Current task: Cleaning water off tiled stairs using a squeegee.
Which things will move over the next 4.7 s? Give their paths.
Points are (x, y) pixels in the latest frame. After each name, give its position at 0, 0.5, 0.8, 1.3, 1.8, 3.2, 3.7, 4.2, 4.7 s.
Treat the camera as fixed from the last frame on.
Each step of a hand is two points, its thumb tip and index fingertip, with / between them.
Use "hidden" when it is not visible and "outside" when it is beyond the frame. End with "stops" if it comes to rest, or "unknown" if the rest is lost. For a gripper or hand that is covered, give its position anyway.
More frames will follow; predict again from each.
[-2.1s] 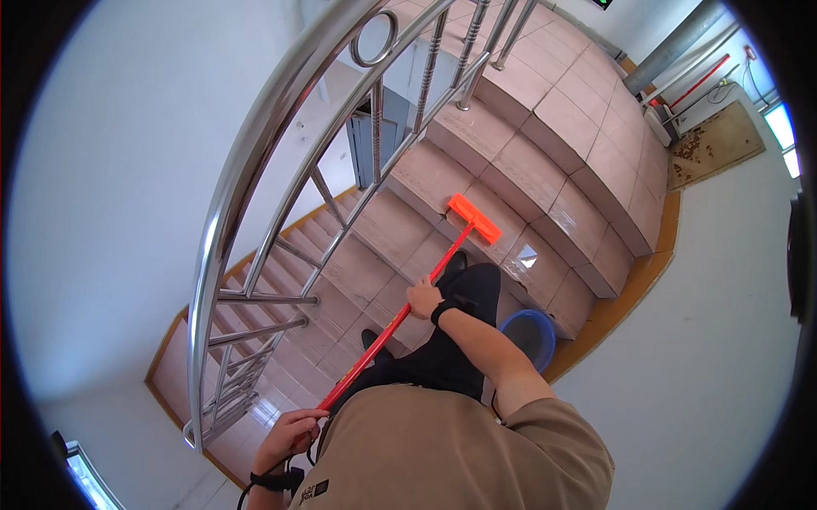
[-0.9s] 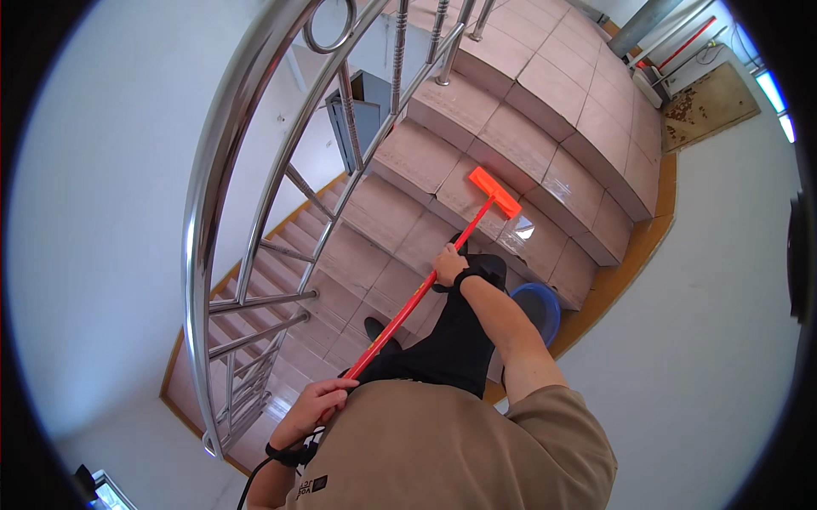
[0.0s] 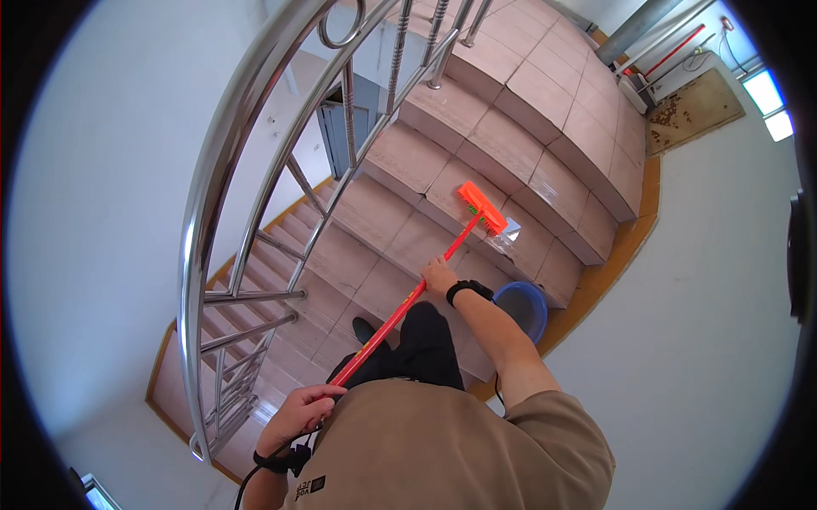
red long-handled squeegee brush with orange head: (415, 295) (451, 289) (453, 304) (458, 338) (491, 326) (493, 330) (474, 342) (470, 355) (504, 336)
left hand: (331, 402)/(342, 393) (391, 389)/(398, 377) (403, 412)/(408, 399) (418, 469)/(422, 456) (469, 426)/(473, 417) (457, 436)/(459, 425) (421, 458)/(425, 447) (415, 471)/(421, 461) (467, 432)/(468, 422)
right hand: (423, 283)/(426, 279) (459, 274)/(459, 269) (458, 286)/(457, 280) (447, 317)/(447, 311) (485, 293)/(485, 288) (485, 303)/(485, 298) (465, 322)/(465, 316) (461, 331)/(461, 325) (497, 309)/(499, 300)

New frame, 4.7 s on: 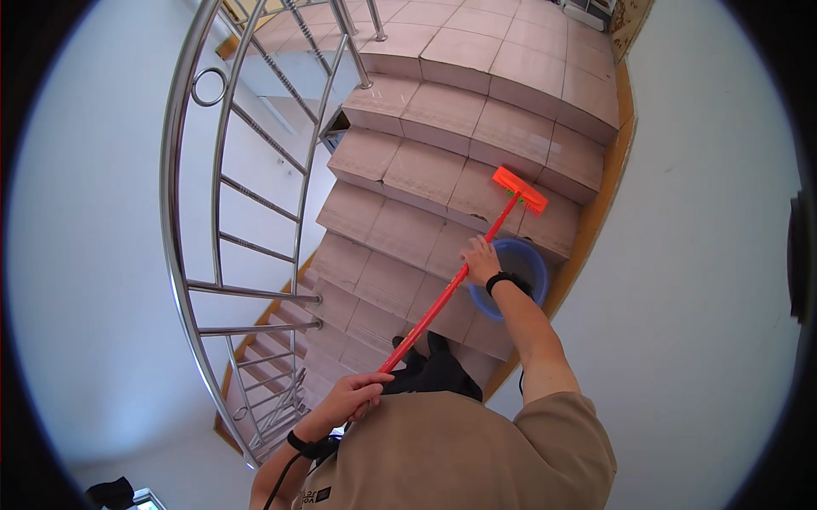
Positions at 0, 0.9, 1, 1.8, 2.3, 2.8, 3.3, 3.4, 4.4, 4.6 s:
red long-handled squeegee brush with orange head: (449, 291) (420, 311) (426, 307) (480, 293) (451, 331) (491, 311) (501, 315) (494, 323) (510, 304) (499, 317)
left hand: (377, 388)/(389, 380) (330, 418)/(345, 402) (339, 414)/(353, 398) (418, 407)/(426, 391) (369, 457)/(380, 445) (430, 429)/(437, 415) (442, 434)/(448, 417) (431, 444)/(438, 427) (456, 413)/(463, 403) (429, 431)/(439, 422)
right hand: (463, 270)/(463, 259) (440, 291)/(441, 282) (446, 288)/(447, 279) (488, 275)/(487, 264) (454, 315)/(456, 306) (493, 291)/(494, 283) (501, 296)/(501, 288) (494, 302)/(495, 295) (511, 279)/(512, 275) (499, 295)/(500, 289)

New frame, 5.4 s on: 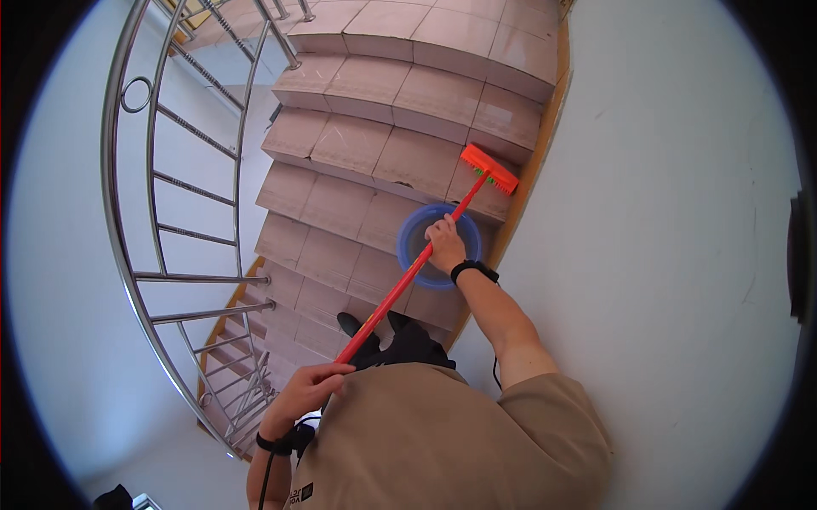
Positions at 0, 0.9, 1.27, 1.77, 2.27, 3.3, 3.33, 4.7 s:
red long-handled squeegee brush with orange head: (415, 268) (387, 299) (409, 269) (403, 275) (363, 315) (373, 302) (370, 305) (355, 309)
left hand: (340, 379)/(352, 371) (302, 422)/(313, 415) (342, 383)/(351, 374) (333, 396)/(344, 385) (299, 442)/(301, 418) (318, 422)/(313, 391) (314, 426)/(310, 395) (304, 432)/(297, 400)
right hand: (430, 244)/(430, 239) (402, 274)/(402, 270) (425, 243)/(425, 238) (417, 252)/(416, 246) (379, 284)/(381, 280) (395, 264)/(393, 258) (392, 268)/(390, 262) (380, 270)/(379, 262)

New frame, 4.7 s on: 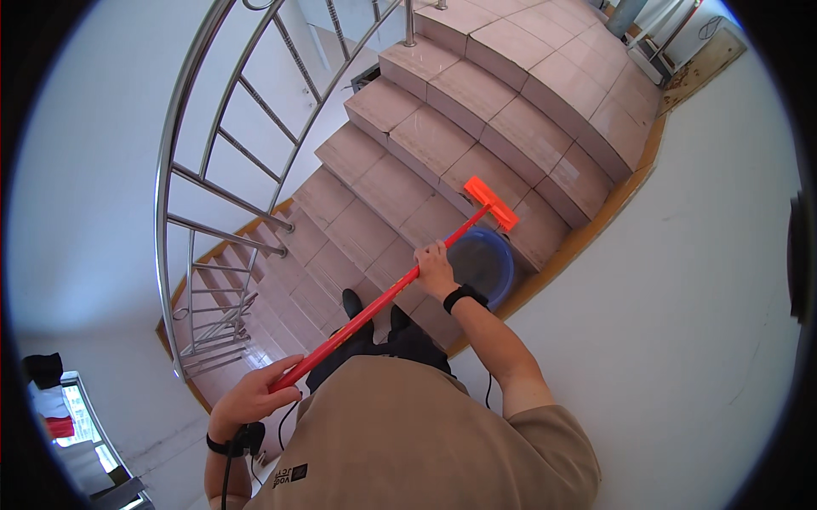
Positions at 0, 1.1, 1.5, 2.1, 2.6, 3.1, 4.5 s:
red long-handled squeegee brush with orange head: (389, 295) (425, 269) (393, 284) (426, 251) (413, 266) (378, 287) (390, 264)
left hand: (301, 395)/(302, 360) (355, 363)/(351, 328) (306, 385)/(306, 358) (360, 331)/(359, 305) (348, 352)/(344, 319) (296, 387)/(295, 353) (318, 349)/(319, 317)
right hand: (418, 267)/(420, 260) (448, 244)/(449, 235) (416, 262)/(417, 254) (451, 227)/(452, 220) (445, 236)/(444, 229) (407, 261)/(407, 252) (426, 237)/(424, 229)

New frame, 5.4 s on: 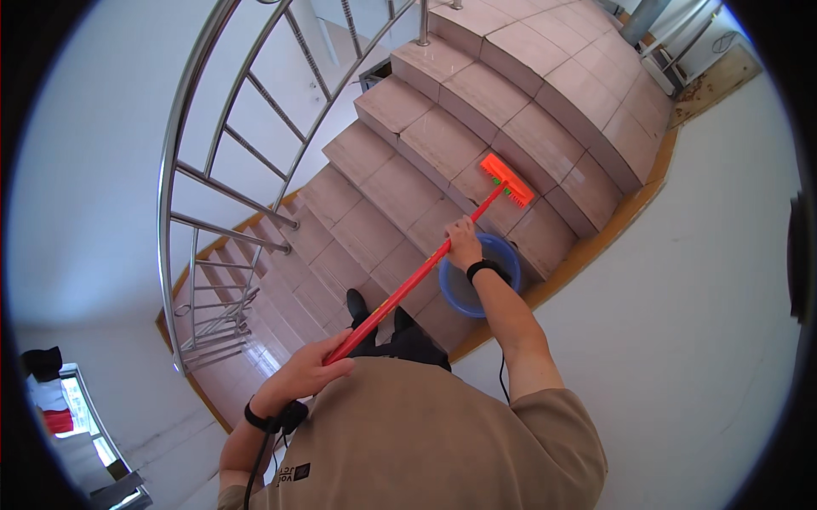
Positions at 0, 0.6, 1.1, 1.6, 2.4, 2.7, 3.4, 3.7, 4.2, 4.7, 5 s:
red long-handled squeegee brush with orange head: (421, 273) (404, 295) (408, 298) (441, 284) (419, 305) (446, 286) (416, 301) (402, 312) (454, 296) (431, 305) (423, 308)
left hand: (350, 365)/(353, 332) (314, 396)/(319, 371) (322, 398)/(324, 371) (374, 373)/(374, 343) (321, 408)/(323, 366) (363, 374)/(367, 351) (305, 388)/(310, 363) (283, 389)/(291, 367) (365, 360)/(372, 348) (321, 376)/(327, 359) (303, 376)/(312, 357)
right hand: (445, 244)/(446, 237) (420, 271)/(423, 265) (425, 271)/(428, 264) (465, 253)/(465, 246) (443, 271)/(446, 265) (466, 255)/(468, 249) (441, 269)/(442, 265) (431, 277)/(433, 274) (481, 265)/(484, 261) (456, 276)/(458, 273) (449, 278)/(452, 275)

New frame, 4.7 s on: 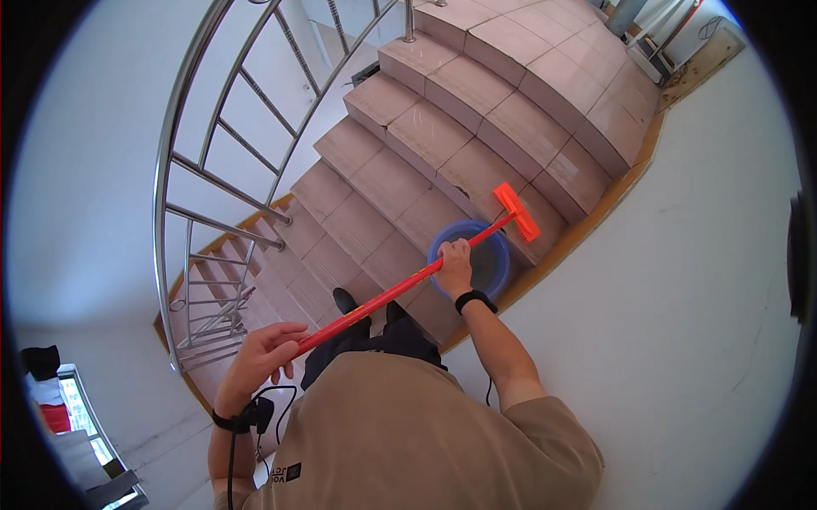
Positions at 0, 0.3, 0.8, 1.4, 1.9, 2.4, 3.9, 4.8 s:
red long-handled squeegee brush with orange head: (411, 282) (402, 284) (444, 275) (426, 296) (433, 291) (450, 282) (442, 277) (418, 274)
left hand: (295, 344)/(303, 330) (276, 342)/(287, 326) (348, 325)/(357, 316) (309, 362)/(317, 347) (326, 354)/(336, 339) (360, 348)/(367, 337) (347, 346)/(354, 333) (315, 358)/(323, 342)
right hand: (440, 258)/(442, 255) (433, 261)/(435, 257) (474, 252)/(477, 248) (453, 273)/(454, 269) (464, 265)/(465, 262) (479, 257)/(480, 254) (465, 255)/(468, 251) (440, 251)/(441, 249)

